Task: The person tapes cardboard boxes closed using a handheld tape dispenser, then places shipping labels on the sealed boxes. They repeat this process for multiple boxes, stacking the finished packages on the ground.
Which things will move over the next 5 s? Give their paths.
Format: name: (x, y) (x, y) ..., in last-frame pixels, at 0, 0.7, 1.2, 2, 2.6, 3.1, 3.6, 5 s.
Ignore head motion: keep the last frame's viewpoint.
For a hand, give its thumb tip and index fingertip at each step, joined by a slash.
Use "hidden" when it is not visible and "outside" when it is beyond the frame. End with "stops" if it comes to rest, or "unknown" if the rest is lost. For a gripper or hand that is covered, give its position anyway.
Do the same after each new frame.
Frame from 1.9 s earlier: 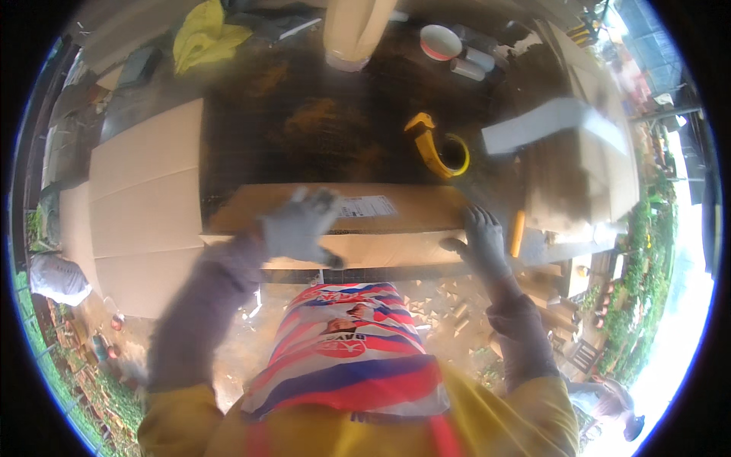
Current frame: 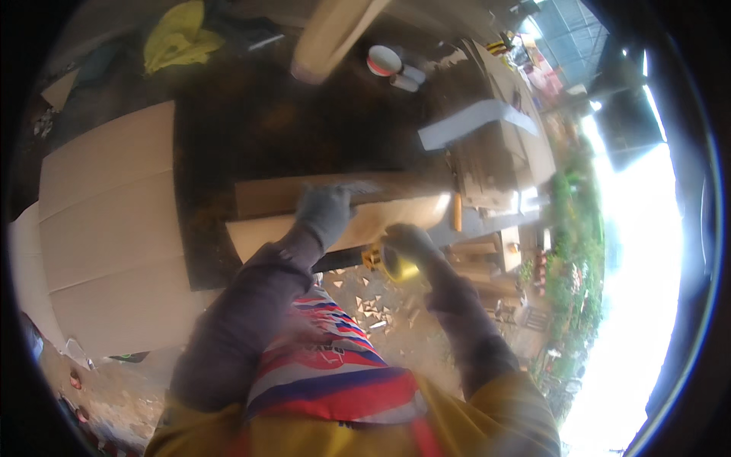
long triangular cardboard box: (348, 214) (354, 211) (349, 219) (344, 216) (352, 212) (331, 214) (361, 212) (339, 159)
yellow tape dispenser: (392, 262) (447, 302) (432, 229) (421, 176) (407, 262) (415, 293) (484, 247) (369, 219)
left hand: (353, 210)/(332, 199) (338, 218)/(316, 212) (378, 225)/(364, 195) (332, 207)/(316, 174) (340, 220)/(318, 209) (281, 187)/(277, 175) (375, 213)/(373, 174) (373, 155)/(377, 123)
right hand: (395, 237)/(394, 239) (448, 249)/(442, 241) (445, 225)/(439, 200) (457, 164)/(448, 162) (404, 219)/(394, 218) (426, 277)/(426, 265) (493, 242)/(491, 232) (381, 206)/(370, 204)

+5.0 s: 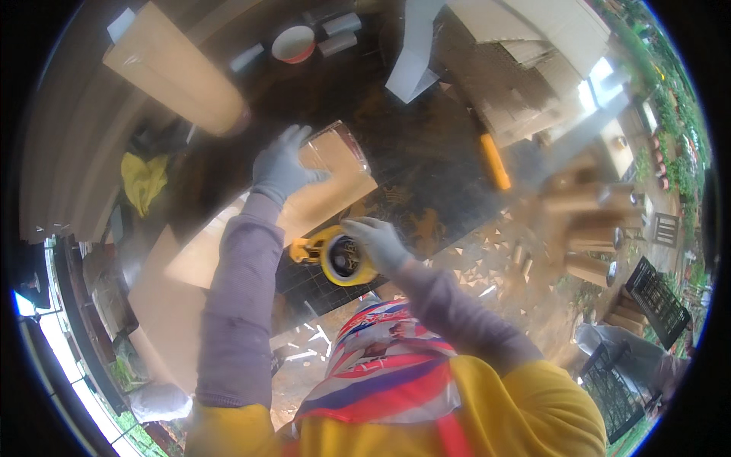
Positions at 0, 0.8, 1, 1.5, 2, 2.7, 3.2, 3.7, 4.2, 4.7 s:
long triangular cardboard box: (280, 206) (310, 261) (311, 259) (312, 258) (278, 221) (287, 259) (287, 261) (297, 266) (292, 271) (284, 273)
yellow tape dispenser: (337, 255) (472, 174) (352, 159) (426, 278) (338, 253) (457, 179) (437, 170) (449, 234) (443, 141) (443, 141)
left hand: (320, 171)/(304, 132) (379, 260)/(345, 219) (392, 266)/(363, 232) (383, 268)/(359, 237) (313, 183)/(287, 150) (356, 276)/(340, 248) (359, 257)/(325, 224) (316, 200)/(314, 200) (406, 280)/(408, 273) (396, 255)/(401, 246)
right hand: (354, 226)/(350, 223) (499, 156)/(491, 146) (348, 134)/(337, 130) (438, 271)/(429, 253) (343, 236)/(341, 228) (477, 166)/(469, 152) (408, 157)/(394, 151) (454, 232)/(448, 208) (334, 176)/(328, 171) (314, 197)/(312, 195)

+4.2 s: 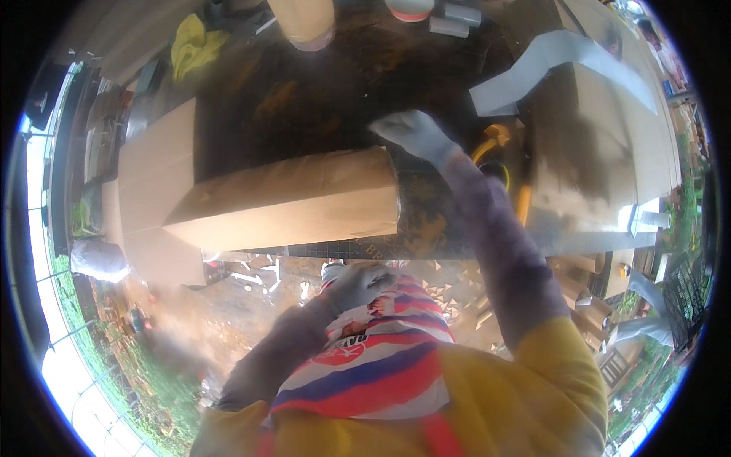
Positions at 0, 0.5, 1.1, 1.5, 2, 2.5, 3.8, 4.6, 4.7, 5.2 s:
long triangular cardboard box: (291, 202) (284, 200) (261, 157) (316, 205) (315, 229) (307, 231) (315, 234) (328, 223) (330, 218) (312, 226)
orange utility knife: (523, 206) (523, 206) (523, 206) (524, 201) (501, 252) (469, 285) (466, 340) (432, 275) (435, 252) (452, 272)
left hand: (389, 269)/(394, 263) (390, 240)/(399, 235) (252, 194)/(231, 157) (246, 222)/(255, 177) (327, 222)/(320, 193) (346, 210)/(326, 195) (336, 219)/(312, 200) (324, 218)/(315, 185) (322, 216)/(313, 183) (398, 242)/(415, 210)
right hand: (381, 139)/(377, 131) (349, 146)/(347, 144) (279, 251)/(292, 227) (504, 205)/(523, 206) (484, 251)/(484, 250) (450, 283)/(458, 282) (455, 333)/(446, 340) (422, 276)/(423, 282) (424, 257)/(426, 265) (428, 270)/(436, 267)

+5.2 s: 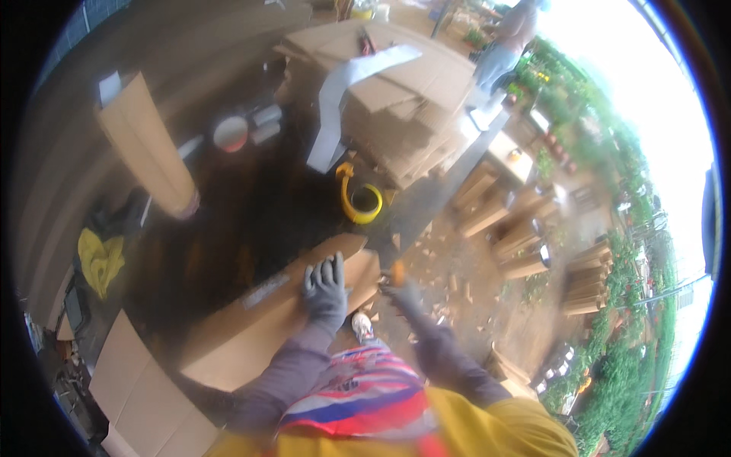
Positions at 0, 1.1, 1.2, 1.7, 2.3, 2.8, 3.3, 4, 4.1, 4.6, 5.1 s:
long triangular cardboard box: (283, 314) (225, 304) (225, 304) (235, 288) (225, 299) (227, 297) (229, 295) (221, 291) (248, 312) (260, 300) (260, 280)
yellow tape dispenser: (359, 197) (359, 197) (359, 197) (347, 196) (241, 227) (319, 298) (293, 328) (386, 275) (396, 274) (390, 253) (253, 234)
orange utility knife: (396, 272) (385, 213) stops
left hand: (345, 287)/(334, 256) (278, 273)/(266, 265) (278, 274)/(266, 266) (271, 245)/(263, 246) (285, 250)/(276, 241) (284, 245)/(277, 240) (279, 258)/(261, 238) (233, 343)/(219, 329) (255, 365)/(243, 351) (300, 250)/(300, 232) (304, 253)/(301, 251)
right hand: (383, 290)/(387, 284) (281, 263)/(268, 250) (277, 271)/(264, 252) (342, 223)/(341, 196) (249, 200)/(237, 199) (322, 282)/(316, 276) (297, 313)/(288, 306) (404, 260)/(397, 260) (417, 258)/(410, 260) (411, 239)/(402, 242) (241, 221)/(230, 222)

